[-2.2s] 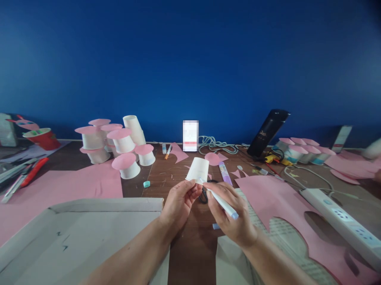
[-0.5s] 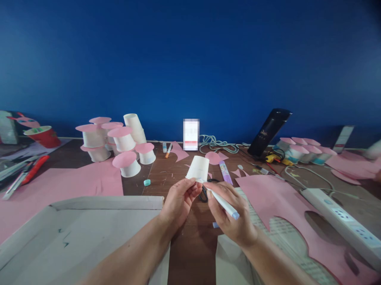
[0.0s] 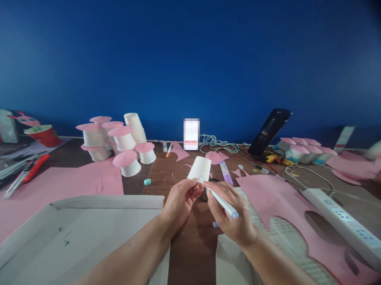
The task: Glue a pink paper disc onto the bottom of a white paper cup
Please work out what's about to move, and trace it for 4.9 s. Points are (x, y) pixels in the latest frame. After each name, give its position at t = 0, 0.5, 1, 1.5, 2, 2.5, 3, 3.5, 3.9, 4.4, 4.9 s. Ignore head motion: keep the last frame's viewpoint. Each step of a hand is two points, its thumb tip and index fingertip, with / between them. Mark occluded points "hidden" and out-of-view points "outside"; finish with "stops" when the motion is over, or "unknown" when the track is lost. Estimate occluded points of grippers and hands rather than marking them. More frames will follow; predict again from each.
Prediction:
white paper cup: (200, 169) (198, 169) (199, 165) (203, 171) (192, 166) (192, 166) (194, 167) stops
white pen with lavender end: (221, 200) (225, 203) (226, 184) (230, 181) (235, 179) (230, 196) (227, 198) stops
right hand: (212, 197)/(204, 184) (213, 197)/(206, 184) (214, 177)/(213, 174) (215, 179)/(218, 178) (226, 175)/(224, 166) (218, 191)/(214, 178) (215, 193)/(209, 180) stops

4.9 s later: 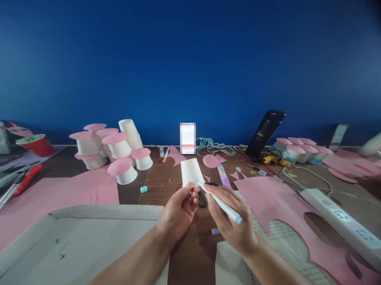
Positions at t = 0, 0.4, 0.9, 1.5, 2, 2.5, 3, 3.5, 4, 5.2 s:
white paper cup: (192, 173) (192, 173) (191, 172) (191, 173) (191, 172) (192, 173) (192, 173) (191, 171) (184, 159) (180, 155)
white pen with lavender end: (223, 206) (224, 205) (224, 206) (224, 206) (224, 206) (223, 207) (222, 205) (219, 203) (242, 177) (201, 176)
left hand: (190, 186)/(192, 188) (190, 187)/(191, 187) (189, 186)/(192, 188) (189, 186)/(191, 186) (189, 185)/(191, 186) (189, 186)/(191, 187) (189, 187)/(192, 187) (188, 185)/(190, 186) (183, 172)/(183, 170) (180, 165)/(181, 163)
right hand: (212, 200)/(204, 188) (212, 201)/(205, 188) (212, 200)/(205, 189) (212, 201)/(206, 189) (212, 201)/(205, 189) (211, 202)/(204, 190) (211, 200)/(204, 189) (208, 199)/(201, 187) (227, 171)/(223, 157) (195, 172)/(190, 163)

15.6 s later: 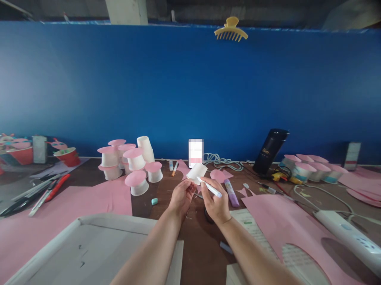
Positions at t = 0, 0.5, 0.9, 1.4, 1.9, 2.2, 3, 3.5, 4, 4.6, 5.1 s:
white paper cup: (197, 173) (198, 173) (198, 174) (198, 174) (198, 173) (198, 174) (198, 174) (198, 173) (198, 174) (191, 172) (186, 170)

